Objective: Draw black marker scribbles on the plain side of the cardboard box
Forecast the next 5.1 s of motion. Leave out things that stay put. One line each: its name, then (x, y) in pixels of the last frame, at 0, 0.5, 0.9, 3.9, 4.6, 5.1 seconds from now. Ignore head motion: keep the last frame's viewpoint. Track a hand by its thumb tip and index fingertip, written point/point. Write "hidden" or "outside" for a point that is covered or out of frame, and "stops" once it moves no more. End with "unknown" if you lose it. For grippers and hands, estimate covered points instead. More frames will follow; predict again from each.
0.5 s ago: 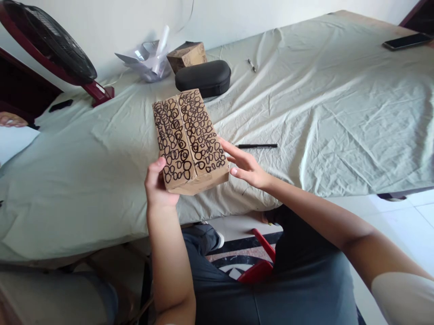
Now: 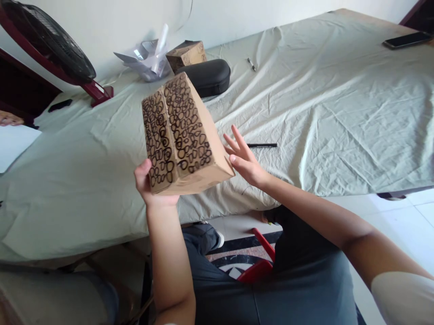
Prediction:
cardboard box with black scribbles: (186, 137) (203, 141) (199, 149) (205, 156) (199, 158) (198, 159)
left hand: (150, 154)/(166, 138) (164, 154)/(178, 150) (195, 177)/(182, 148) (188, 201)/(179, 157) (182, 179)/(171, 148) (183, 179)/(173, 150)

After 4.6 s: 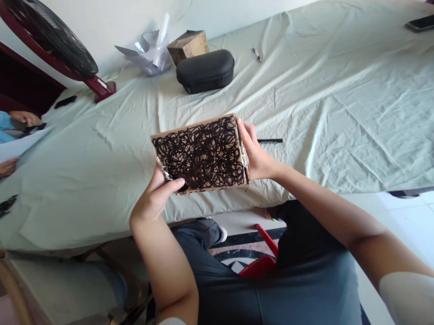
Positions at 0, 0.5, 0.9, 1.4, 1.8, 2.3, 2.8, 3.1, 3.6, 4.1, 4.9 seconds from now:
cardboard box with black scribbles: (202, 154) (200, 155) (191, 150) (202, 150) (202, 149) (204, 150) (206, 149) (201, 149) (195, 156) (199, 166) (198, 168)
black marker pen: (269, 141) (269, 141) (269, 141) (264, 138) (257, 140) (266, 147) (267, 148) (263, 151) (252, 147) (247, 146) (255, 141)
left hand: (185, 176)/(173, 144) (185, 175)/(176, 146) (164, 174)/(173, 149) (178, 162)/(171, 126) (180, 162)/(167, 126) (171, 167)/(166, 129) (202, 180)/(158, 125) (199, 176)/(152, 122) (185, 172)/(138, 126) (180, 162)/(129, 128) (182, 150)/(153, 143)
right hand: (226, 184)/(230, 118) (225, 184)/(229, 119) (229, 193)/(227, 124) (243, 143)/(241, 139) (245, 137)/(242, 136) (240, 144)/(240, 145) (249, 150)/(240, 133) (257, 149)/(246, 127) (243, 150)/(240, 123) (240, 152)/(247, 133) (246, 143)/(246, 126)

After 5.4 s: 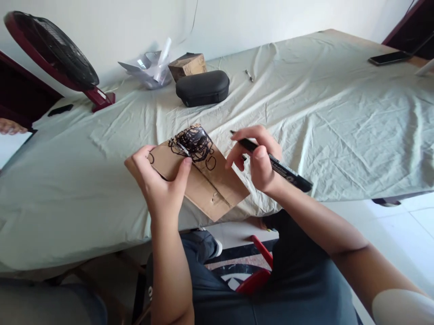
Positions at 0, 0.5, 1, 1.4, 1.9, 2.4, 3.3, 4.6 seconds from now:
cardboard box with black scribbles: (197, 172) (200, 172) (203, 172) stops
black marker pen: (273, 162) (246, 162) (244, 161) (267, 146) (253, 132) (260, 170) (251, 165) hidden
right hand: (246, 144)/(235, 143) (210, 153)/(209, 153) (211, 150)/(212, 152) (226, 136)/(231, 143) (240, 128)/(241, 126) (253, 166)/(251, 164) (239, 160)/(243, 156) (248, 140)/(257, 151)

